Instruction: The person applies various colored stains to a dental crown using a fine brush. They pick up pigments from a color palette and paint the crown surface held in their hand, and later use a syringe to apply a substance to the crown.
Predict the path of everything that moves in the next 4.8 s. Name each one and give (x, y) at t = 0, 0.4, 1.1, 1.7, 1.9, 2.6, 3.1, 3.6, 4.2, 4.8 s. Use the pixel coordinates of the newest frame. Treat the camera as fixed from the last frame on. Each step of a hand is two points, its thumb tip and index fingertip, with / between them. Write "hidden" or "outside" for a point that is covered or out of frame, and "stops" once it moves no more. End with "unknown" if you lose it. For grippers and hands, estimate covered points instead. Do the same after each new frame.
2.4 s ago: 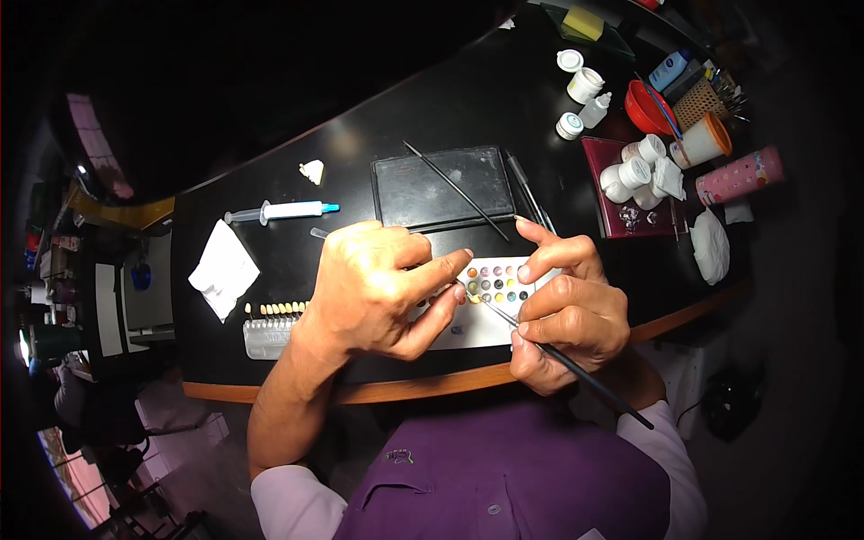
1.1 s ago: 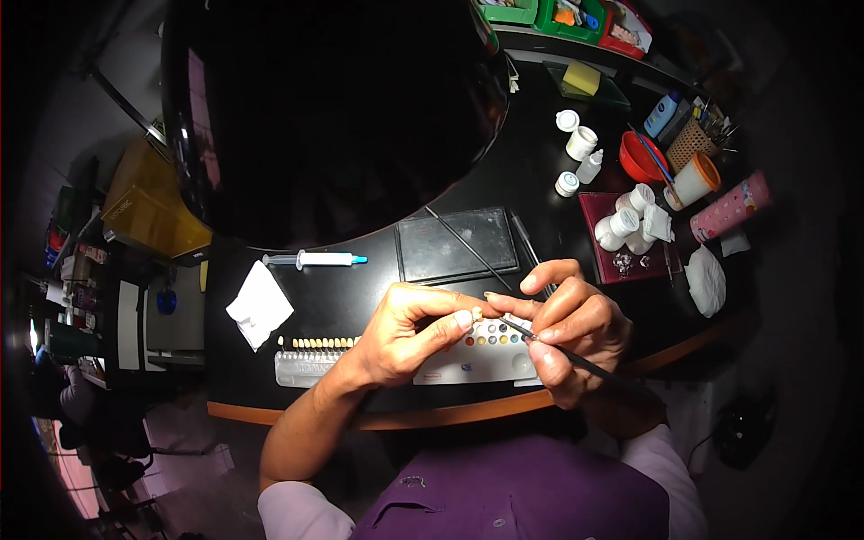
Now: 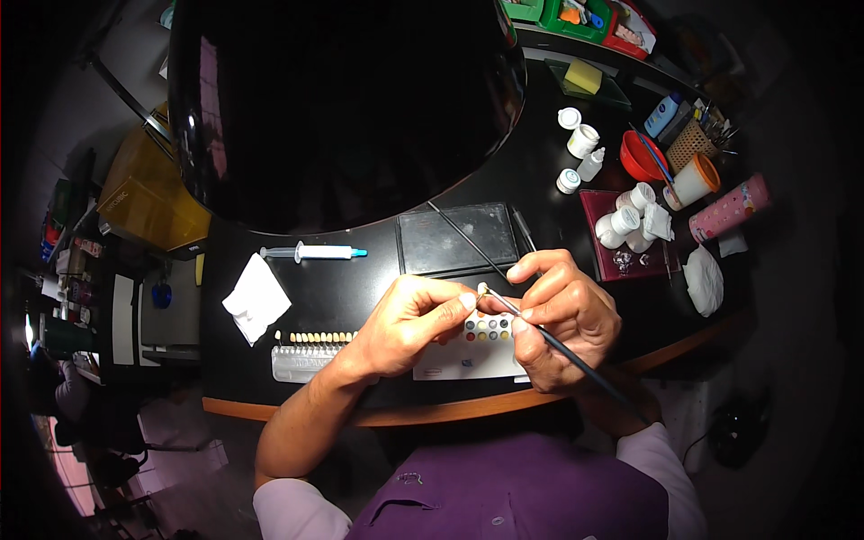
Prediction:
fine brush with dark blue handle: (564, 351) (610, 360) (581, 394) (605, 369) (595, 353) (575, 342) (577, 347) (582, 349) (580, 353) (595, 302)
dental crown: (482, 288) (456, 257) (452, 258) (468, 278) (474, 285) (480, 289) (479, 290) (483, 296) stops
left hand: (475, 295)/(496, 305) (450, 266)/(474, 279) (446, 268)/(470, 279) (468, 280)/(485, 299) (468, 289)/(492, 295) (471, 292)/(491, 305) (470, 295)/(493, 299) (474, 299)/(489, 298) (475, 300)/(487, 296) (473, 304)/(487, 309)
right hand: (522, 314)/(530, 315) (568, 346)/(577, 343) (543, 369)/(549, 367) (566, 345)/(573, 340) (541, 320)/(553, 314) (525, 309)/(530, 310) (528, 310)/(531, 312) (531, 313)/(537, 317) (528, 314)/(532, 319) (540, 302)/(551, 294)

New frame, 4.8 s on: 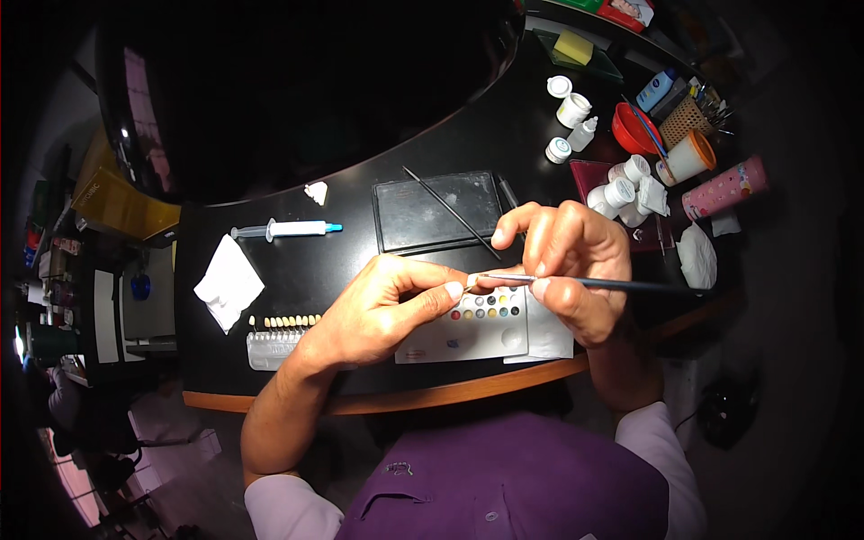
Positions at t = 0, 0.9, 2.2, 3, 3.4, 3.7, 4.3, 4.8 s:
fine brush with dark blue handle: (597, 283) (593, 264) (579, 318) (575, 332) (580, 331) (579, 335) (581, 334) (570, 341)
left hand: (460, 284)/(475, 289) (465, 297)/(485, 294) (459, 281)/(491, 290) (455, 279)/(483, 289) (455, 284)/(462, 305) (457, 286)/(474, 288) stops
right hand: (535, 283)/(547, 274) (530, 275)/(539, 265) (519, 292)/(538, 284) (510, 300)/(530, 296) (529, 307)/(542, 303) (520, 307)/(529, 302) (525, 304)/(534, 302) (517, 297)/(527, 305)

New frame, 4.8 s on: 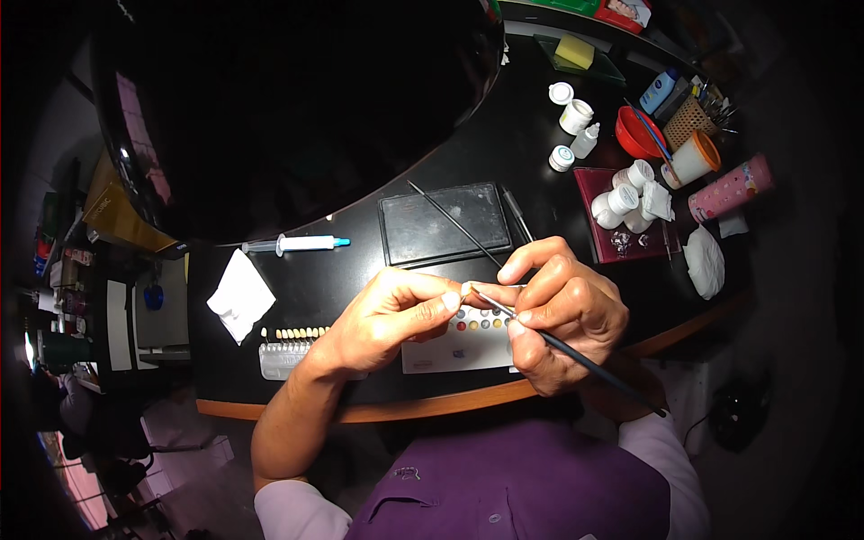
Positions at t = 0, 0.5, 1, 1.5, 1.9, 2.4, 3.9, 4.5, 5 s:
fine brush with dark blue handle: (570, 352) (595, 331) (592, 338) (587, 321) (554, 333) (556, 341) (561, 355) hidden hidden
dental crown: (466, 289) (475, 304) (478, 305) (476, 276) (470, 261) (467, 259) (221, 179) (252, 158) (333, 148)
metal locking tweezers: hidden hidden hidden hidden (446, 314) (446, 314) (216, 218) (246, 195) (322, 185)
firing paste syringe: (296, 244) (296, 244) (296, 244) (296, 244) (296, 244) (296, 244) (296, 244) (320, 238) (407, 185)
left hand: (458, 293)/(480, 303) (465, 303)/(480, 292) (463, 309)/(483, 289) (468, 288)/(489, 296) (456, 273)/(503, 300) (451, 270)/(499, 300) (231, 207)/(233, 213) (253, 184)/(249, 197) (334, 185)/(335, 198)
right hand: (518, 309)/(527, 318) (536, 313)/(549, 312) (527, 320)/(542, 321) (536, 308)/(547, 297) (502, 292)/(525, 294) (502, 293)/(520, 304) (570, 306)/(554, 297) (334, 239)/(331, 222) (400, 182)/(402, 173)

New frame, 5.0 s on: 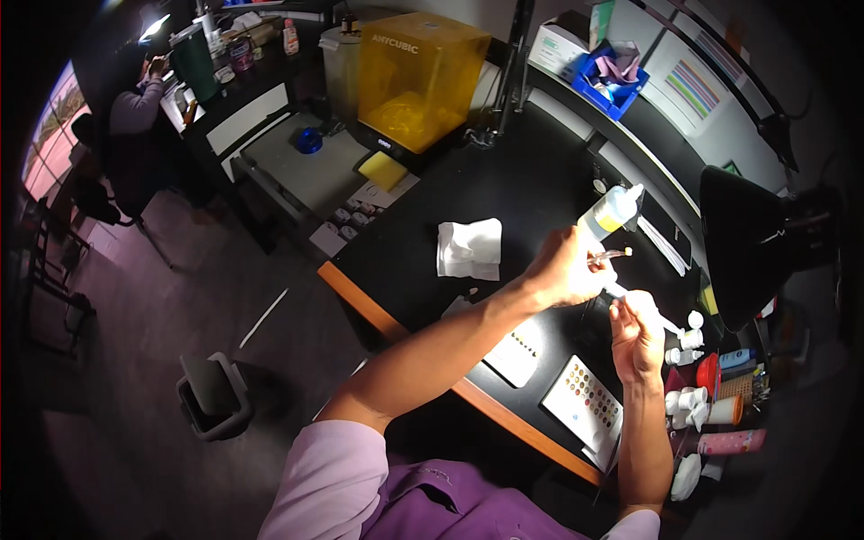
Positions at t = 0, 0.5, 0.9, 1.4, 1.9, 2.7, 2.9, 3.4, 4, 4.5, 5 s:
dental crown: (628, 251) (596, 243) (573, 238) (578, 239) (583, 239) (584, 259) (586, 255) (585, 260) (586, 260) (585, 261) (556, 224)
metal locking tweezers: (599, 258) (582, 248) (554, 241) (568, 236) (563, 241) (562, 257) (564, 254) (563, 258) (563, 258) (563, 259) (533, 224)
firing paste syringe: (643, 308) (635, 299) (637, 299) (630, 301) (621, 304) (602, 304) (599, 301) (599, 300) (599, 300) (599, 302) (606, 316)
left hand: (608, 266)/(596, 271) (608, 258)/(595, 268) (552, 257)/(541, 257) (571, 257)/(563, 247) (569, 263)/(561, 245) (557, 268)/(559, 262) (561, 269)/(562, 262) (560, 270)/(560, 264) (560, 273)/(560, 266) (561, 272)/(560, 265) (535, 241)/(533, 231)
right hand: (629, 299)/(631, 296) (624, 293)/(631, 286) (630, 296)/(631, 286) (669, 300)/(631, 280) (617, 308)/(621, 289) (602, 313)/(611, 313) (599, 309)/(607, 308) (600, 307)/(608, 307) (600, 308)/(608, 308) (599, 309)/(609, 311) (606, 324)/(616, 324)

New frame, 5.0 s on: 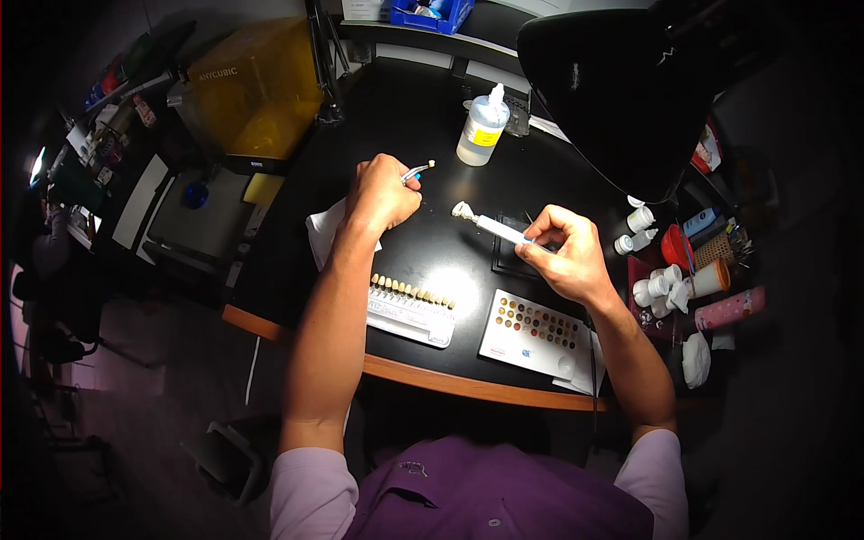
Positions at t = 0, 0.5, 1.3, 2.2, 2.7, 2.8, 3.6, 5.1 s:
dental crown: (432, 163) (416, 150) (458, 164) (468, 170) (449, 142) (451, 141) (547, 169) hidden
metal locking tweezers: (408, 174) (396, 164) (433, 177) (440, 183) (430, 166) (436, 166) (559, 226) (556, 272)
firing paste syringe: (514, 236) (513, 238) (516, 225) (520, 220) (564, 199) (564, 205) hidden (593, 210)
blue syringe cap: (416, 177) (413, 177) (458, 196) (467, 205) (534, 175) (535, 182) hidden hidden
small white firing stand: (463, 211) (463, 211) (463, 211) (463, 211) (463, 211) (463, 211) (463, 211) (529, 262)
left hand: (416, 190)/(412, 181) (403, 172)/(398, 169) (454, 194)/(455, 189) (465, 207)/(467, 196) (460, 180)/(458, 159) (460, 176)/(462, 160) (444, 194)/(455, 151) (528, 271)/(524, 250)
right hand: (522, 243)/(533, 238) (524, 244)/(534, 240) (520, 232)/(531, 228) (526, 224)/(523, 210) (570, 186)/(570, 190) (573, 196)/(572, 198) (557, 203)/(543, 209) (542, 274)/(533, 283)

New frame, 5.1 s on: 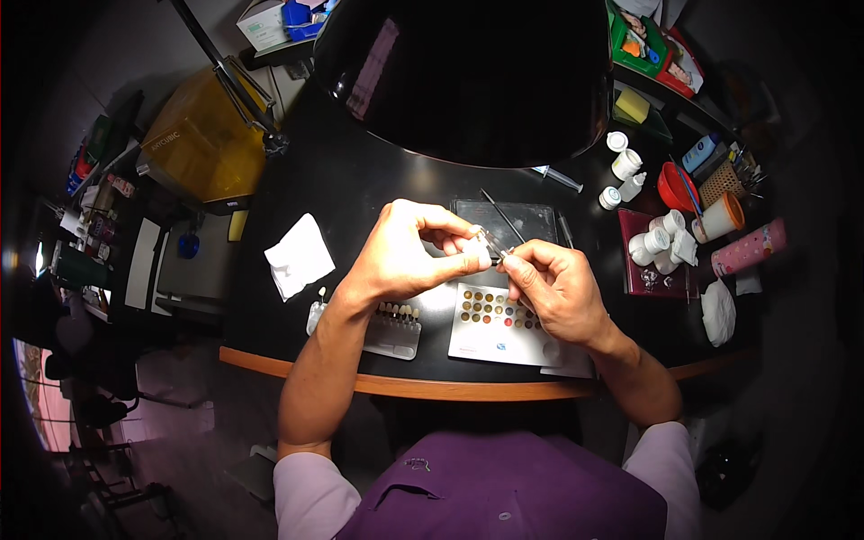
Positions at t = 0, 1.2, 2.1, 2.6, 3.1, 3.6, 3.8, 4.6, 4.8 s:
fine brush with dark blue handle: (592, 356) (592, 356) (592, 356) (592, 356) (592, 356) (599, 389) (616, 384) (608, 394) (608, 393)
dental crown: hidden (472, 230) (454, 231) (456, 233) (448, 230) (445, 230) (449, 229) (453, 236) (453, 237)
metal locking tweezers: (505, 259) (508, 259) (530, 248) (637, 294) (636, 305) (636, 315) stops
small white firing stand: (477, 252) (472, 244) (470, 246) (472, 252) (459, 244) (456, 244) (459, 242) stops
left hand: (484, 259)/(478, 235) (478, 250)/(474, 228) (468, 255)/(480, 232) (468, 265)/(483, 242) (457, 255)/(467, 230) (452, 256)/(463, 236) (455, 257)/(467, 235) stops
right hand: (504, 258)/(499, 268) (505, 257)/(501, 270) (526, 251)/(521, 261) (638, 295)/(639, 298) (630, 323)/(629, 311) (590, 365)/(598, 365) (596, 372)/(610, 361) (577, 372)/(578, 365) (578, 369)/(579, 363)

